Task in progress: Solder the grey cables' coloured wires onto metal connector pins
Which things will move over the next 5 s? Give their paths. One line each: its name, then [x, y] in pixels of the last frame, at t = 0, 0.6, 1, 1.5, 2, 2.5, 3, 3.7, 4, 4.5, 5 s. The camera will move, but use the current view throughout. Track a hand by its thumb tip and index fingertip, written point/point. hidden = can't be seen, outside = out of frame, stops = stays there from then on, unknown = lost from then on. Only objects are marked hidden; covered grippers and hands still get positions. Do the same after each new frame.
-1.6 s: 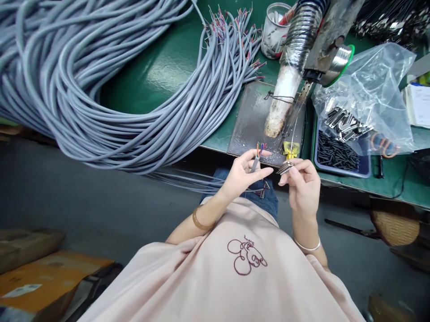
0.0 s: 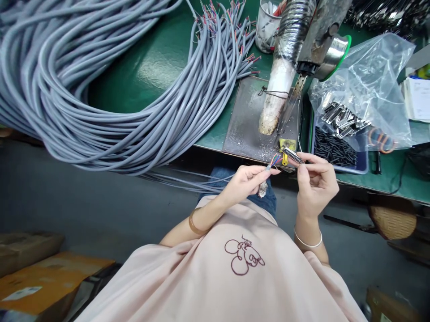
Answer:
grey cable with coloured wire ends: [267, 168] [261, 169] [261, 164] [261, 156] [261, 154] [261, 153] [261, 153] [262, 154] [262, 152] [261, 158] [261, 171]
metal multi-pin connector: [292, 156] [279, 166] [277, 155] [275, 149] [273, 147] [273, 146] [273, 146] [272, 146] [273, 147] [272, 152] [277, 174]
left hand: [273, 171]/[281, 173] [271, 169]/[272, 169] [270, 163]/[264, 166] [271, 156]/[266, 159] [272, 149]/[265, 155] [270, 148]/[264, 154] [270, 148]/[265, 154] [272, 151]/[266, 156] [271, 149]/[267, 154] [270, 158]/[264, 161] [275, 179]/[268, 171]
right hand: [300, 166]/[301, 168] [284, 173]/[288, 175] [285, 168]/[287, 167] [281, 164]/[284, 166] [279, 162]/[281, 165] [279, 160]/[281, 163] [278, 161]/[279, 164] [278, 157]/[278, 160] [278, 155]/[278, 157] [278, 163]/[278, 166] [279, 176]/[284, 179]

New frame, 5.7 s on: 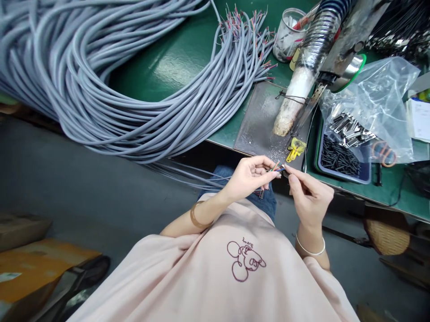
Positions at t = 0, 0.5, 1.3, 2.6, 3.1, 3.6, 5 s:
grey cable with coloured wire ends: [271, 171] [272, 170] [271, 172] [273, 156] [274, 153] stops
metal multi-pin connector: [283, 171] [281, 168] [285, 175] [285, 156] [287, 152] [285, 154] [286, 151]
left hand: [282, 175]/[277, 172] [283, 174]/[277, 171] [283, 175]/[273, 175] [283, 156]/[272, 159] [284, 152]/[274, 155] [283, 155]/[272, 157] [283, 150]/[274, 154]
right hand: [289, 177]/[284, 168] [285, 175]/[283, 164] [292, 169]/[286, 160] [290, 166]/[291, 168] [291, 160]/[291, 163] stops

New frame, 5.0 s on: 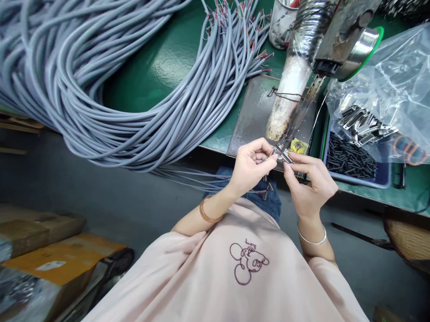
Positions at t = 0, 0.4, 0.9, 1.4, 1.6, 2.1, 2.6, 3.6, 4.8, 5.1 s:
metal multi-pin connector: [283, 155] [282, 158] [283, 155] [282, 155] [283, 159] [283, 167] [281, 161] [285, 154] stops
thin solder wire strand: [314, 123] [314, 124] [315, 123] [315, 123] [314, 125] [311, 139] [314, 127] stops
left hand: [280, 155]/[269, 159] [278, 158]/[269, 162] [280, 156]/[271, 160] [280, 156]/[270, 161] [283, 161]/[274, 164] [281, 167]/[269, 169] [280, 161]/[268, 165] [280, 154]/[272, 160] stops
right hand: [286, 166]/[288, 170] [284, 169]/[286, 174] [285, 165]/[287, 169] [285, 164]/[287, 169] [291, 165]/[293, 169] [308, 171]/[312, 178] [283, 170]/[284, 174] [285, 164]/[287, 167] stops

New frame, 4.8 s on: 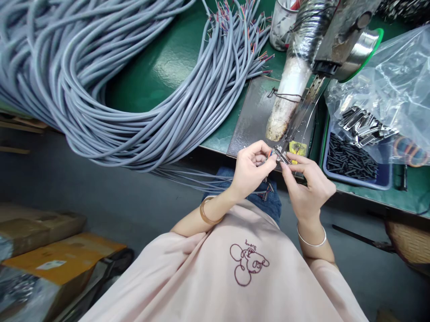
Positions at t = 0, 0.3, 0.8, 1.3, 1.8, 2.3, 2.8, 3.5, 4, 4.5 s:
grey cable with coloured wire ends: [268, 157] [269, 157] [268, 158] [269, 169] [274, 187] [268, 178] [268, 176] [267, 177] [266, 166] [267, 160]
metal multi-pin connector: [282, 156] [283, 154] [283, 156] [284, 167] [295, 178] [278, 176] [279, 174] [282, 174] [280, 165] [281, 158]
thin solder wire strand: [314, 125] [315, 125] [315, 125] [314, 131] [311, 136] [312, 137] [313, 137] [314, 137] [311, 133] [313, 125]
left hand: [278, 156]/[271, 161] [280, 155]/[272, 160] [278, 157]/[270, 162] [279, 168]/[271, 173] [285, 191]/[285, 188] [281, 180]/[275, 178] [284, 183]/[273, 179] [283, 184]/[270, 181] [277, 167]/[264, 169] [277, 161]/[265, 163]
right hand: [284, 166]/[285, 170] [284, 165]/[286, 169] [284, 166]/[285, 170] [295, 174]/[298, 177] [297, 174]/[302, 181] [291, 182]/[290, 170] [287, 182]/[288, 172] [284, 179]/[281, 168] [312, 178]/[319, 173] [296, 175]/[312, 162]

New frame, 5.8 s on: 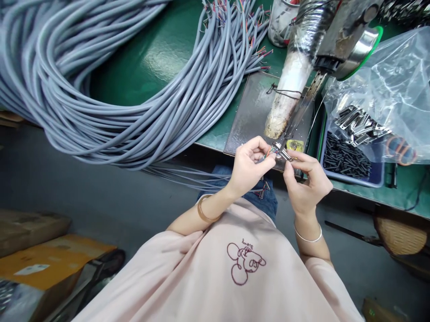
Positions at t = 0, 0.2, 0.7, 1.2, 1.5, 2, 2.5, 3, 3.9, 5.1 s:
grey cable with coloured wire ends: [267, 156] [267, 155] [267, 157] [266, 158] [266, 155] [268, 154] [267, 159] [265, 167] [267, 171] [271, 180]
metal multi-pin connector: [282, 152] [282, 151] [282, 156] [280, 155] [281, 152] [281, 151] [280, 156] [281, 162] [284, 167] [284, 178]
thin solder wire strand: [312, 123] [313, 123] [313, 124] [312, 124] [312, 122] [313, 121] [312, 124] [318, 136] [333, 163] [310, 137]
left hand: [279, 155]/[269, 158] [279, 156]/[268, 158] [279, 159]/[270, 158] [278, 158]/[268, 162] [278, 155]/[269, 159] [278, 155]/[270, 159] [279, 160]/[269, 162] [275, 168]/[270, 169] [274, 173]/[270, 170] [280, 188]/[280, 180]
right hand: [286, 164]/[288, 167] [286, 164]/[286, 166] [285, 168]/[287, 170] [284, 166]/[285, 170] [284, 163]/[285, 167] [283, 163]/[284, 166] [283, 168]/[285, 172] [292, 174]/[294, 175] [329, 200]/[328, 187] [288, 179]/[283, 167]

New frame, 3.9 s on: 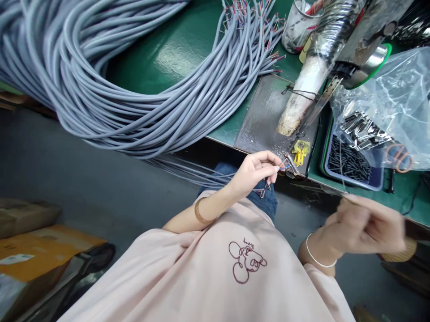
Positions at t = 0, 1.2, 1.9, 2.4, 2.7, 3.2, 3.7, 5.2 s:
grey cable with coloured wire ends: [275, 167] [277, 176] [277, 177] [276, 178] [282, 177] [278, 169] [276, 160] [278, 154]
metal multi-pin connector: [292, 165] [291, 175] [290, 175] [290, 175] [296, 172] [292, 168] [286, 160] [289, 149]
thin solder wire strand: [341, 161] [319, 137] [317, 137] [317, 138] [317, 139] [318, 136] [319, 129] [321, 123]
left hand: [282, 170]/[278, 167] [286, 184]/[286, 177] [284, 182]/[285, 177] [285, 181]/[285, 178] [291, 179]/[287, 178] [288, 172]/[278, 172] [286, 162]/[275, 163] [286, 154]/[280, 158]
right hand: [335, 196]/[335, 183] [294, 176]/[290, 164] [292, 176]/[288, 167] [289, 176]/[288, 175] [300, 178]/[299, 178] [313, 173]/[306, 165] [298, 172]/[301, 173] [291, 159]/[293, 164]

